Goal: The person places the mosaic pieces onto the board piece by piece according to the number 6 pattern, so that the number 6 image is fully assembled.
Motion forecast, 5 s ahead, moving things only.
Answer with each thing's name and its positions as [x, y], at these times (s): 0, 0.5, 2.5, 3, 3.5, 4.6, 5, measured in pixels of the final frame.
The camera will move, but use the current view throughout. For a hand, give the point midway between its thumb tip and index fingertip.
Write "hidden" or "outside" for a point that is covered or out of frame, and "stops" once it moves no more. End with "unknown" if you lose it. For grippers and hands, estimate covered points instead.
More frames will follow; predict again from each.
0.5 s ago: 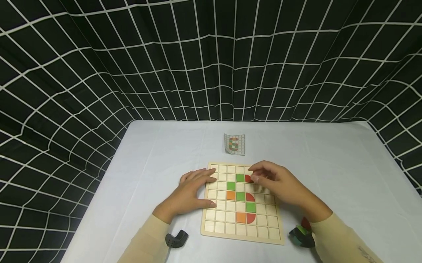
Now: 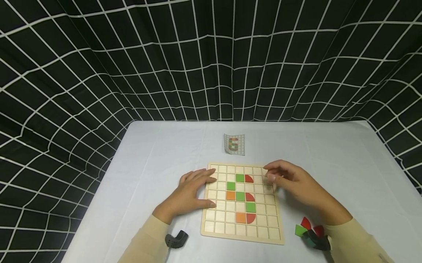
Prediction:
red quarter-circle mosaic piece: [306, 224] [306, 224] [309, 223] [312, 218] [312, 217] [307, 205] [300, 198]
right hand: [271, 173] [283, 180] [309, 222] [312, 219] [313, 220] [308, 208] [300, 200]

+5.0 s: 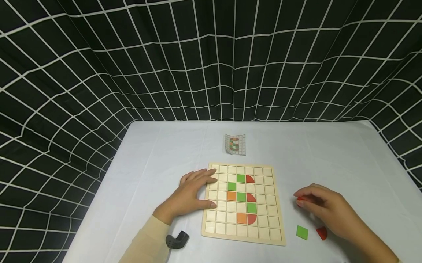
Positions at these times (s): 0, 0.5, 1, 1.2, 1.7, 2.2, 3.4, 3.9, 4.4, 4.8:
red quarter-circle mosaic piece: [301, 199] [289, 195] [274, 188] [267, 187] [256, 181] [246, 177] [232, 178] stops
right hand: [302, 201] [293, 196] [277, 190] [272, 187] [262, 180] [250, 176] [238, 175] [237, 175] [237, 173] [239, 169]

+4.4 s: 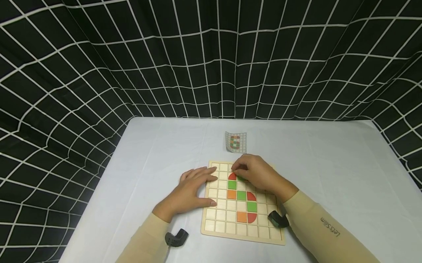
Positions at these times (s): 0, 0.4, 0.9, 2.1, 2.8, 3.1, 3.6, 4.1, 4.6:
right hand: [238, 172] [240, 168] [243, 163] [274, 174] [294, 188] [301, 196] [315, 210] [324, 227] [328, 236]

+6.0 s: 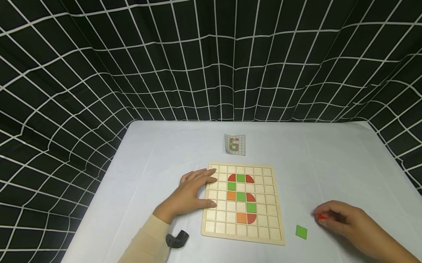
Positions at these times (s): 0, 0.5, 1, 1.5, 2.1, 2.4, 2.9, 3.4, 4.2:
red quarter-circle mosaic piece: [321, 217] [307, 208] [289, 202] [270, 200] [250, 203] [243, 205] [234, 210] [230, 215] [231, 217]
right hand: [321, 219] [309, 208] [294, 202] [274, 200] [253, 203] [246, 205] [237, 207] [233, 214] [235, 214]

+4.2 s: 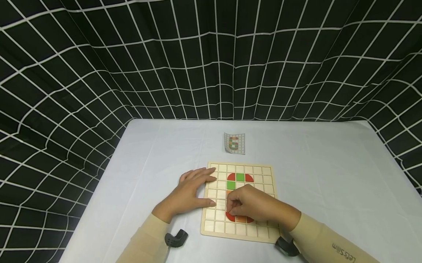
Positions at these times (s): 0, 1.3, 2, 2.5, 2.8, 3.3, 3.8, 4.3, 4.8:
right hand: [234, 214] [237, 199] [250, 196] [264, 199] [276, 201] [296, 208] [302, 220] [306, 230] [306, 230]

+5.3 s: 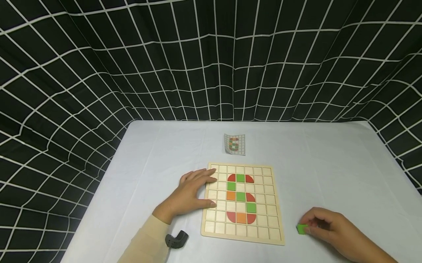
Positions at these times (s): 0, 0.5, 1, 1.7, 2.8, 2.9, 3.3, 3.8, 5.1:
green square mosaic piece: [302, 229] [302, 222] [295, 212] [276, 201] [250, 199] [247, 199] [241, 200] [234, 203] [231, 206]
right hand: [307, 228] [310, 221] [302, 211] [281, 199] [254, 197] [252, 197] [245, 198] [238, 201] [236, 203]

